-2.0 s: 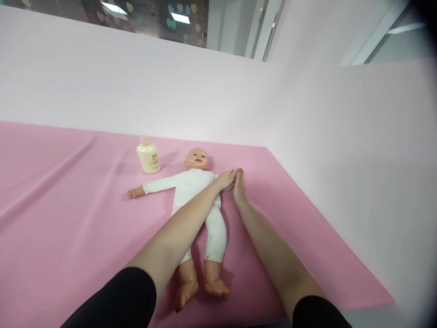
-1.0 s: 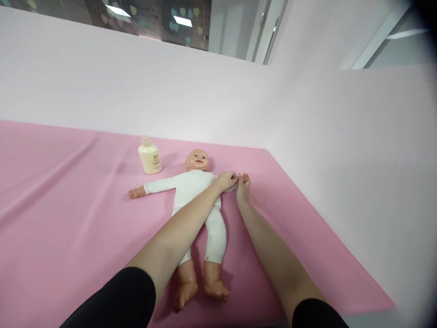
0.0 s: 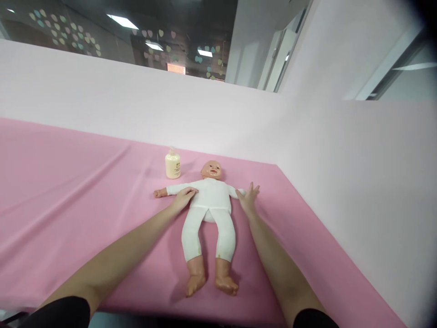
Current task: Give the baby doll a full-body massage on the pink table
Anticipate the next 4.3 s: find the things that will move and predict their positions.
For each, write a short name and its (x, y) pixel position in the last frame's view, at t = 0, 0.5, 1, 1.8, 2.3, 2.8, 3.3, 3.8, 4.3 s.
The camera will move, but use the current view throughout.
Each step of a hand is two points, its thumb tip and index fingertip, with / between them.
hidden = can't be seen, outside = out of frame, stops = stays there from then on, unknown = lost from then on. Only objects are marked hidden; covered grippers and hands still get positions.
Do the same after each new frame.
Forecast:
left hand: (195, 191)/(197, 193) (190, 196)/(187, 189) (181, 181)/(173, 174) (206, 206)/(206, 206) (205, 206)/(203, 188) (201, 198)/(205, 194) (205, 205)/(203, 192) (199, 197)/(199, 192) (201, 201)/(196, 201)

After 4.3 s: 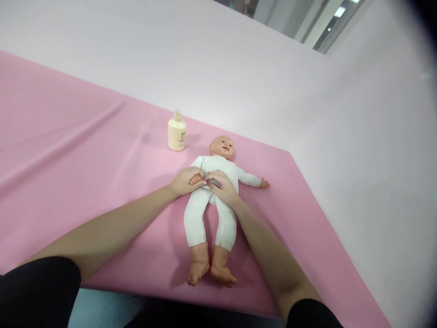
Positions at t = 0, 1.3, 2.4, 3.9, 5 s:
left hand: (207, 182)/(201, 180) (205, 179)/(202, 186) (206, 185)/(197, 190) stops

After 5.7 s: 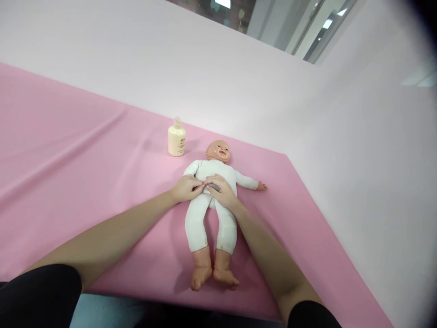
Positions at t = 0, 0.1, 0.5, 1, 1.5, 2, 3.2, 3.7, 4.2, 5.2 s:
left hand: (203, 186)/(196, 193) (204, 186)/(196, 193) (204, 186)/(196, 193) (204, 186)/(196, 193) (203, 186)/(196, 194) (204, 186)/(196, 193) (184, 160)/(177, 171) (154, 148)/(149, 157) (157, 153)/(154, 159) (207, 226)/(215, 217)
right hand: (207, 187)/(202, 186) (207, 187)/(202, 186) (208, 187)/(203, 186) (207, 187)/(203, 186) (207, 187)/(203, 186) (208, 187)/(203, 186) (208, 187)/(202, 186) (208, 187)/(202, 186) (207, 188)/(200, 188) (202, 234)/(210, 198)

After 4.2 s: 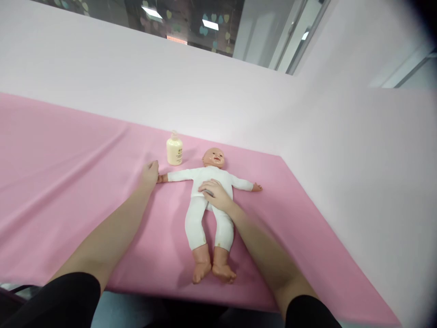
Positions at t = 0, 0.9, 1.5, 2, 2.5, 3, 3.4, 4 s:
left hand: (157, 164)/(155, 170) (205, 227)/(213, 219) (201, 228)/(216, 221) (204, 235)/(220, 229) (205, 237)/(219, 228) (203, 233)/(217, 226) (202, 231)/(216, 225) (205, 231)/(213, 226)
right hand: (205, 192)/(198, 193) (200, 233)/(206, 200) (207, 278)/(198, 238) (207, 279)/(197, 248) (213, 280)/(200, 243) (214, 265)/(203, 236) stops

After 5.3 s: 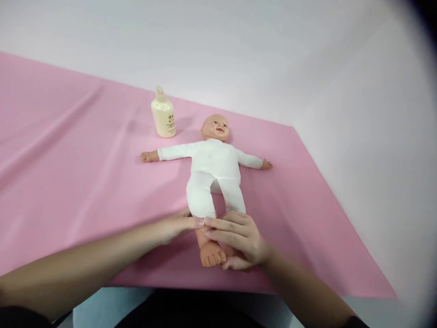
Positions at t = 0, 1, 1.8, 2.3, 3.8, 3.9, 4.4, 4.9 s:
left hand: (207, 223)/(216, 214) (207, 221)/(214, 216) (209, 223)/(215, 220) (204, 223)/(217, 217) (197, 199)/(214, 214) (197, 199)/(213, 214) (202, 204)/(212, 213) (201, 243)/(222, 216)
right hand: (223, 272)/(206, 235) (215, 270)/(204, 245) (210, 269)/(200, 246) (211, 272)/(203, 240) (222, 211)/(218, 217) (223, 211)/(218, 218) (218, 228)/(203, 225) (221, 228)/(210, 246)

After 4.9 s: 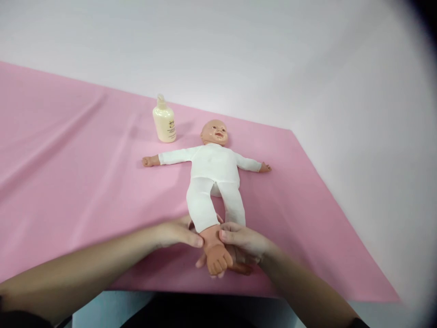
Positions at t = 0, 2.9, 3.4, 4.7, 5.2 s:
left hand: (202, 247)/(222, 220) (208, 225)/(210, 198) (225, 258)/(234, 248) (223, 258)/(227, 262) (225, 272)/(229, 256)
right hand: (221, 232)/(211, 250) (244, 219)/(225, 223) unknown

